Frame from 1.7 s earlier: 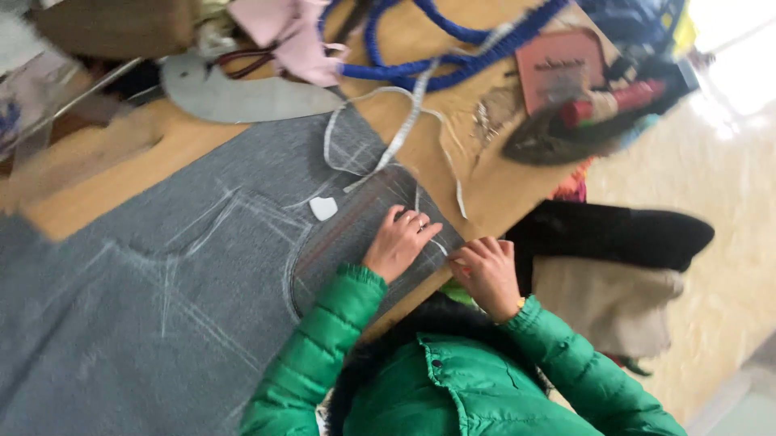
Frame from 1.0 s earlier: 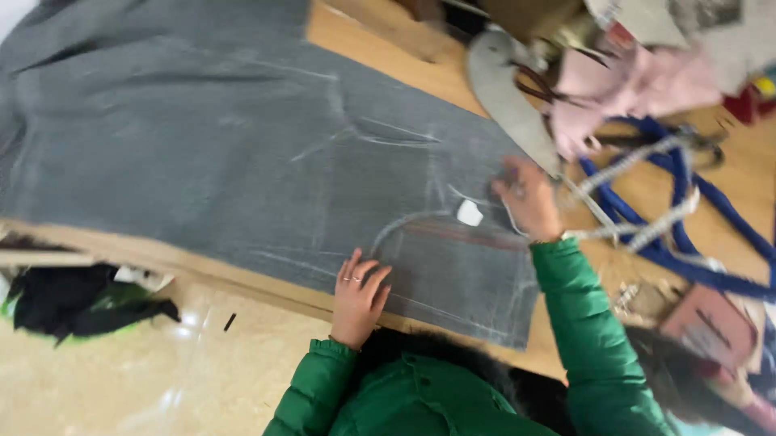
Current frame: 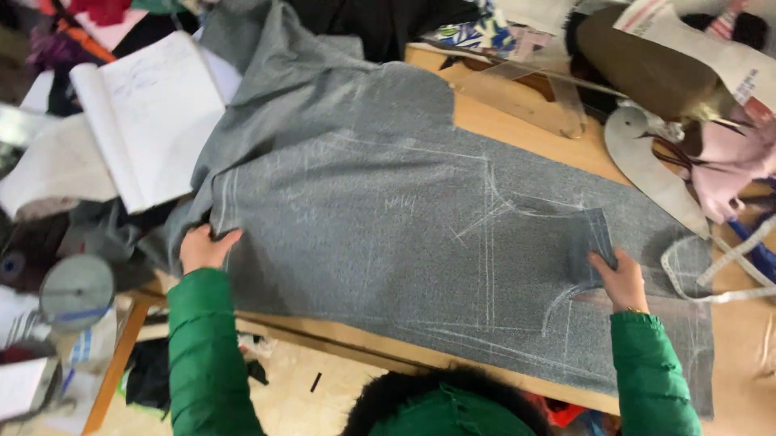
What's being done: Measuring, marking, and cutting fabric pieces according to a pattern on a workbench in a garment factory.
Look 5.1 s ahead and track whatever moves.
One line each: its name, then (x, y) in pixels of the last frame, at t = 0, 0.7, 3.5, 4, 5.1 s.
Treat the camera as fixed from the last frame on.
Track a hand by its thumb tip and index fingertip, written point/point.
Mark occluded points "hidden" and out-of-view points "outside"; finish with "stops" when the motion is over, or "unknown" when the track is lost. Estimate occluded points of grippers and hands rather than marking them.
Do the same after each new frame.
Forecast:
cut gray fabric pattern piece: (394, 236) (408, 243) (516, 64) stops
left hand: (241, 231)/(215, 243) (367, 246)/(373, 224) (441, 288)/(436, 251) (441, 288)/(437, 251) (475, 302)/(467, 265)
right hand: (590, 255)/(593, 251) (487, 245)/(488, 228) unknown

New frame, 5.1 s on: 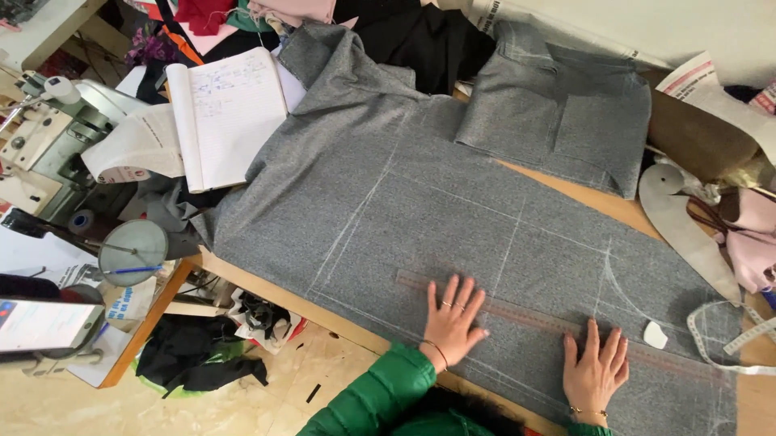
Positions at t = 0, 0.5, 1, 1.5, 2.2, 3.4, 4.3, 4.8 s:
white measuring tape: (734, 339) (734, 339) (734, 339) (734, 339) (734, 339) (734, 339) (734, 339) outside
long clear ruler: (558, 327) (558, 327) (558, 327) (558, 327) (558, 327) (558, 327) (526, 326) (636, 353)
left hand: (487, 330)/(484, 292) (564, 406)/(578, 364) outside/(647, 403) outside/(620, 422) (607, 435)/(619, 411) outside (529, 342)/(522, 320) (593, 427)/(619, 389)
right hand: (569, 339)/(595, 321) (631, 381)/(659, 363) outside outside outside outside outside outside

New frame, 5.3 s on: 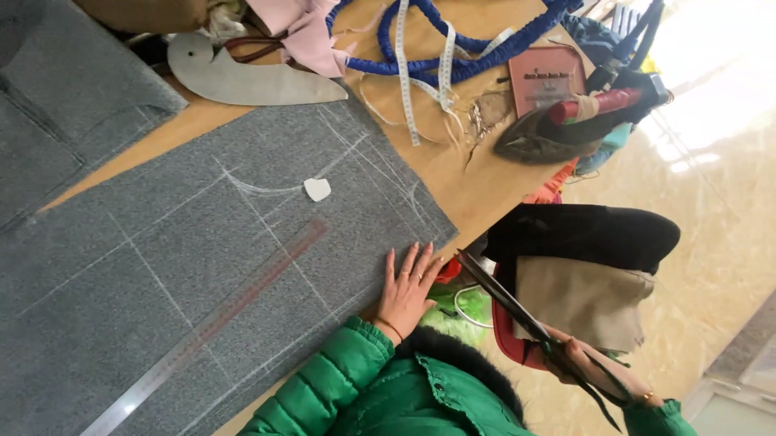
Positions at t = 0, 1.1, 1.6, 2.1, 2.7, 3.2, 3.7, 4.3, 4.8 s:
large black tailor's scissors: (540, 333) (493, 297) (493, 301) (477, 291) (473, 293) (460, 285) (438, 288) (419, 285) (405, 273)
left hand: (433, 302)/(442, 256) (437, 288)/(439, 251) (437, 288)/(437, 250) (443, 289)/(437, 249) (442, 285)/(421, 240) (424, 279)/(411, 240) (366, 244)/(388, 230) (339, 238)/(383, 229) (327, 234)/(379, 228)
right hand: (568, 343)/(531, 326) (499, 313)/(489, 297) (491, 311)/(492, 325) (474, 299)/(473, 311) (466, 298)/(467, 312) (450, 288)/(455, 304) (435, 285)/(427, 304) (417, 278)/(405, 297) (403, 263)/(388, 282)

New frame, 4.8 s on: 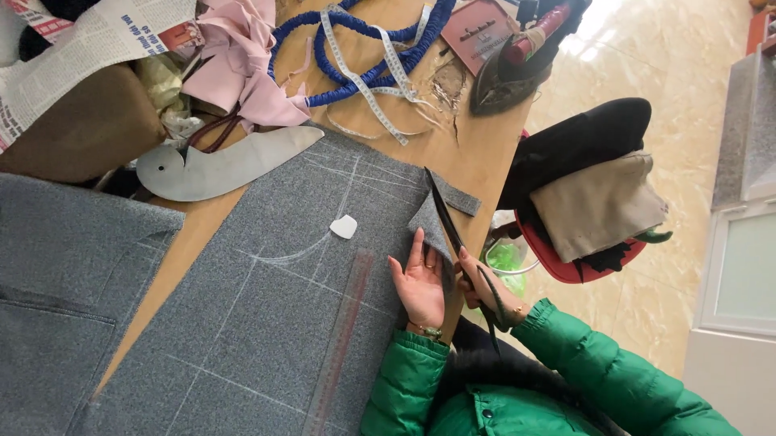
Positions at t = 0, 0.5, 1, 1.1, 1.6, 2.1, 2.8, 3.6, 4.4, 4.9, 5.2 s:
large black tailor's scissors: (463, 257) (459, 254) (503, 215) (496, 203) (480, 179) (483, 184) (471, 177) (459, 175) (443, 170) (442, 95) (404, 73)
white tailor's chalk: (343, 226) (343, 226) (343, 226) (343, 226) (343, 226) (343, 226) (343, 226) (343, 226) (343, 226) (352, 229) (368, 228)
left hand: (388, 258)/(425, 229) (387, 259)/(424, 228) (432, 255)/(445, 231) (442, 257)/(450, 234) (484, 243)/(470, 228) (490, 243)/(473, 227) (490, 243)/(474, 226) (488, 245)/(472, 227) (486, 244)/(471, 224) (393, 208)/(354, 208) (419, 196)/(374, 190)
right hand: (459, 248)/(452, 272) (459, 251)/(445, 277) (507, 208)/(500, 233) (502, 201)/(496, 218) (492, 186)/(474, 178) (491, 190)/(473, 189) (472, 184)/(470, 191) (462, 179)/(474, 189) (444, 175)/(462, 183) (448, 96)/(459, 104) (414, 74)/(397, 89)

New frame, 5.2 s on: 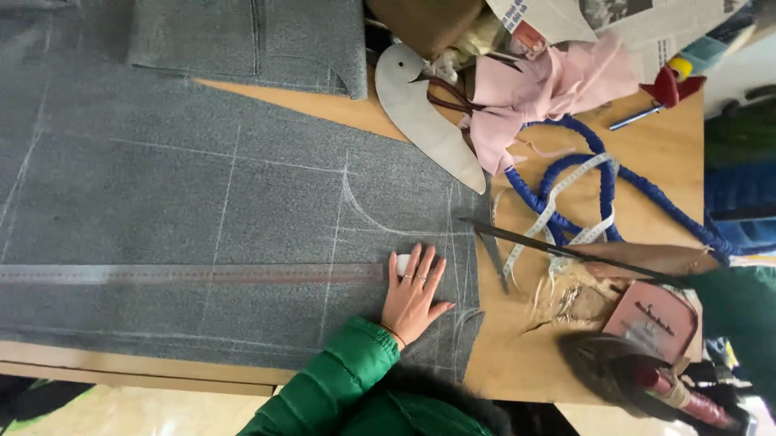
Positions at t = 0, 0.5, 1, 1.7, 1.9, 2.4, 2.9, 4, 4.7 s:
large black tailor's scissors: (576, 254) (544, 222) (535, 230) (535, 233) (518, 231) (513, 235) (495, 243) (461, 264) (438, 278)
left hand: (452, 306)/(443, 259) (456, 303)/(456, 261) (456, 303)/(456, 261) (456, 305)/(454, 260) (456, 304)/(454, 259) (457, 306)/(452, 260) (455, 307)/(453, 263) (434, 343)/(447, 296) (431, 347)/(445, 306)
right hand: (579, 265)/(556, 251) (556, 237)/(528, 222) (550, 247)/(525, 225) (542, 249)/(519, 232) (530, 253)/(503, 232) (520, 255)/(501, 243) (495, 265)/(485, 242) (447, 274)/(456, 263) (424, 289)/(442, 296)

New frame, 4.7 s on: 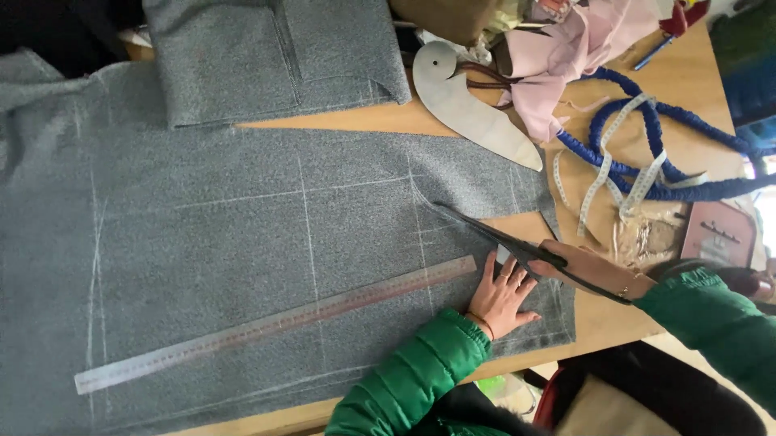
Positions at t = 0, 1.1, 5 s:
large black tailor's scissors: (533, 252) (500, 253) (456, 191)
left hand: (536, 318)/(536, 277) (536, 315)/(533, 278) (458, 213)/(416, 185)
right hand: (526, 265)/(540, 267) (498, 267)/(503, 260) (453, 215)/(423, 217)

